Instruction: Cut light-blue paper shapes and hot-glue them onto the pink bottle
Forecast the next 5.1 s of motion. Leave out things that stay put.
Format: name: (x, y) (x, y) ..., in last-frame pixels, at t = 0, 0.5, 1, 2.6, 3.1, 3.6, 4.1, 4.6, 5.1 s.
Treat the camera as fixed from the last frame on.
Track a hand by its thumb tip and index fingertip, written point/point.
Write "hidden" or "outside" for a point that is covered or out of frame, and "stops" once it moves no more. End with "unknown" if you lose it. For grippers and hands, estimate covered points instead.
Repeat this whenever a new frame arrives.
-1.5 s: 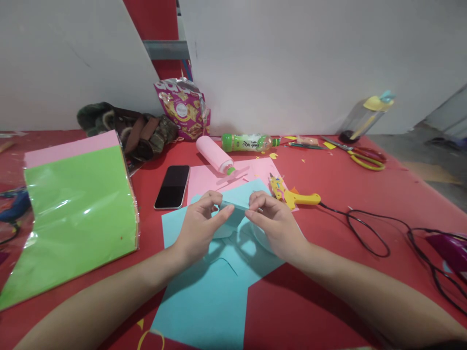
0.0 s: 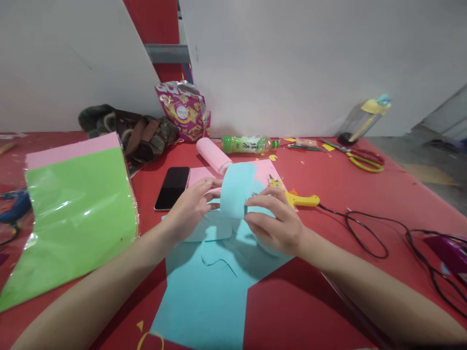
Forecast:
light-blue paper cutout: (236, 190) (228, 196) (240, 213) (232, 226) (231, 228) (235, 222) stops
yellow hot glue gun: (291, 197) (291, 197) (291, 197) (297, 191) (291, 210) (287, 217) stops
left hand: (216, 182)/(224, 187) (220, 191)/(220, 195) (236, 212)/(233, 214) (236, 215)/(231, 207) (235, 213)/(231, 215) (234, 214)/(234, 219) (234, 214)/(235, 220) (234, 215)/(235, 220) (232, 212)/(232, 216)
right hand: (252, 217)/(245, 227) (249, 218)/(243, 220) (249, 206)/(250, 207) (289, 202)/(288, 198) (282, 224)/(275, 220) (279, 226)/(280, 228) (280, 227)/(280, 229) (280, 227)/(281, 229) (281, 225)/(288, 232)

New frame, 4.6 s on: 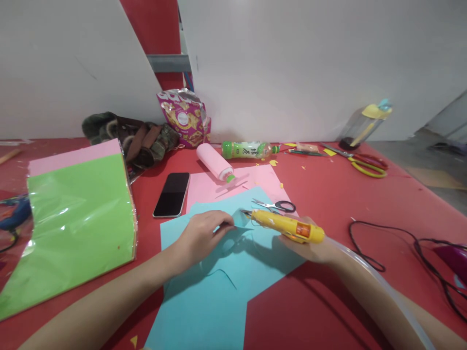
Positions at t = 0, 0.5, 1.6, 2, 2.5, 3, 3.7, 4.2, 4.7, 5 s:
light-blue paper cutout: (235, 230) (234, 228) (230, 227) (229, 226) (231, 216) (236, 218) (241, 221) (243, 224) (242, 230) (243, 230)
yellow hot glue gun: (288, 227) (290, 225) (284, 211) (292, 198) (295, 201) stops
left hand: (233, 223)/(234, 228) (230, 220)/(230, 225) (226, 214)/(225, 218) (229, 212)/(223, 214) (227, 209)/(220, 210) (226, 211)/(221, 207) (234, 218)/(236, 214) (237, 221)/(244, 221) (236, 222)/(247, 221) (238, 225)/(249, 224)
right hand: (280, 236)/(281, 239) (281, 234)/(289, 241) (284, 219)/(282, 210) (298, 205)/(299, 192) (245, 209)/(246, 210) (252, 206)/(256, 210) (251, 206)/(254, 210) (251, 206)/(252, 210) (247, 210)/(250, 214) (248, 209)/(250, 214)

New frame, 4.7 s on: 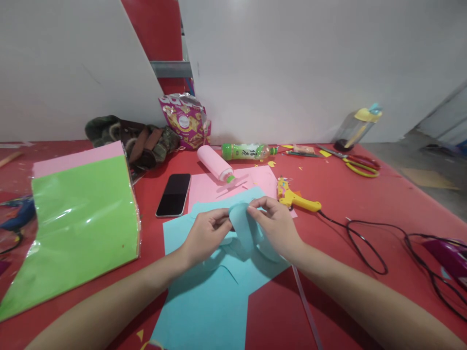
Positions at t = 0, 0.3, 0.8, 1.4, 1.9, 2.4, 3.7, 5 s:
light-blue paper cutout: (243, 226) (244, 226) (245, 226) (244, 226) (245, 227) (246, 230) (237, 258) (231, 219)
left hand: (238, 218)/(248, 217) (239, 221)/(249, 221) (239, 224)/(251, 225) (238, 219)/(236, 230) (238, 218)/(235, 231) (240, 221)/(235, 239) (240, 231)/(234, 249) (223, 202)/(225, 214)
right hand: (247, 207)/(250, 211) (248, 206)/(251, 211) (250, 207)/(252, 212) (251, 209)/(253, 214) (250, 209)/(255, 210) (250, 211)/(251, 212) (246, 229)/(247, 229) (239, 227)/(243, 230)

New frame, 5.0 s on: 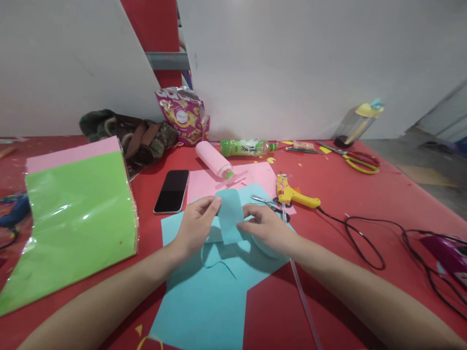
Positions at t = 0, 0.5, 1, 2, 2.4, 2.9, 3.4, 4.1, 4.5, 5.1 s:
light-blue paper cutout: (230, 215) (236, 208) (232, 216) (223, 201) (223, 201) (217, 195) (216, 201) (217, 204) (216, 202) (215, 200)
yellow hot glue gun: (291, 194) (291, 194) (291, 194) (286, 191) (290, 185) (282, 191) (271, 209) (269, 210) (270, 210) (271, 206)
left hand: (222, 198)/(224, 211) (229, 205)/(223, 202) (236, 216)/(235, 213) (223, 202)/(227, 204) (222, 201)/(228, 202) (217, 195)/(223, 196) (220, 197)/(224, 198) (223, 199)/(222, 202) (222, 198)/(221, 201) (218, 196)/(219, 200)
right hand: (238, 223)/(242, 226) (250, 209)/(248, 209) (247, 214)/(242, 218) (295, 202)/(294, 197) (298, 197)/(292, 187) (275, 210)/(271, 205) (263, 221)/(260, 217) (261, 221)/(258, 218) (262, 220)/(260, 216) (264, 218)/(268, 225)

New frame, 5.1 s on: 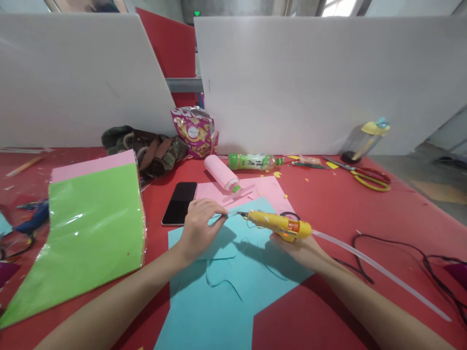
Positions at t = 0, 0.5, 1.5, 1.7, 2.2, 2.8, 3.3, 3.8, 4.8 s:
light-blue paper cutout: (223, 216) (224, 213) (221, 206) (220, 204) (220, 203) (218, 200) (218, 208) (220, 209) (225, 207)
yellow hot glue gun: (279, 225) (281, 221) (297, 202) (294, 202) (299, 208) stops
pink paper-wrapped bottle: (223, 174) (223, 174) (223, 174) (223, 174) (221, 174) (248, 209) (250, 229) stops
left hand: (227, 211)/(227, 216) (225, 211)/(226, 215) (218, 205)/(220, 209) (216, 203)/(219, 206) (215, 203)/(218, 205) (214, 200)/(216, 203) (214, 209)/(217, 210) (214, 209)/(218, 211) (222, 209)/(226, 211)
right hand: (271, 235)/(276, 244) (273, 231)/(279, 239) (303, 211)/(306, 204) (299, 207)/(299, 199) (240, 195)/(229, 191) (266, 247)/(257, 242) (261, 274)/(254, 257) (251, 242)/(248, 233) (251, 236)/(249, 226)

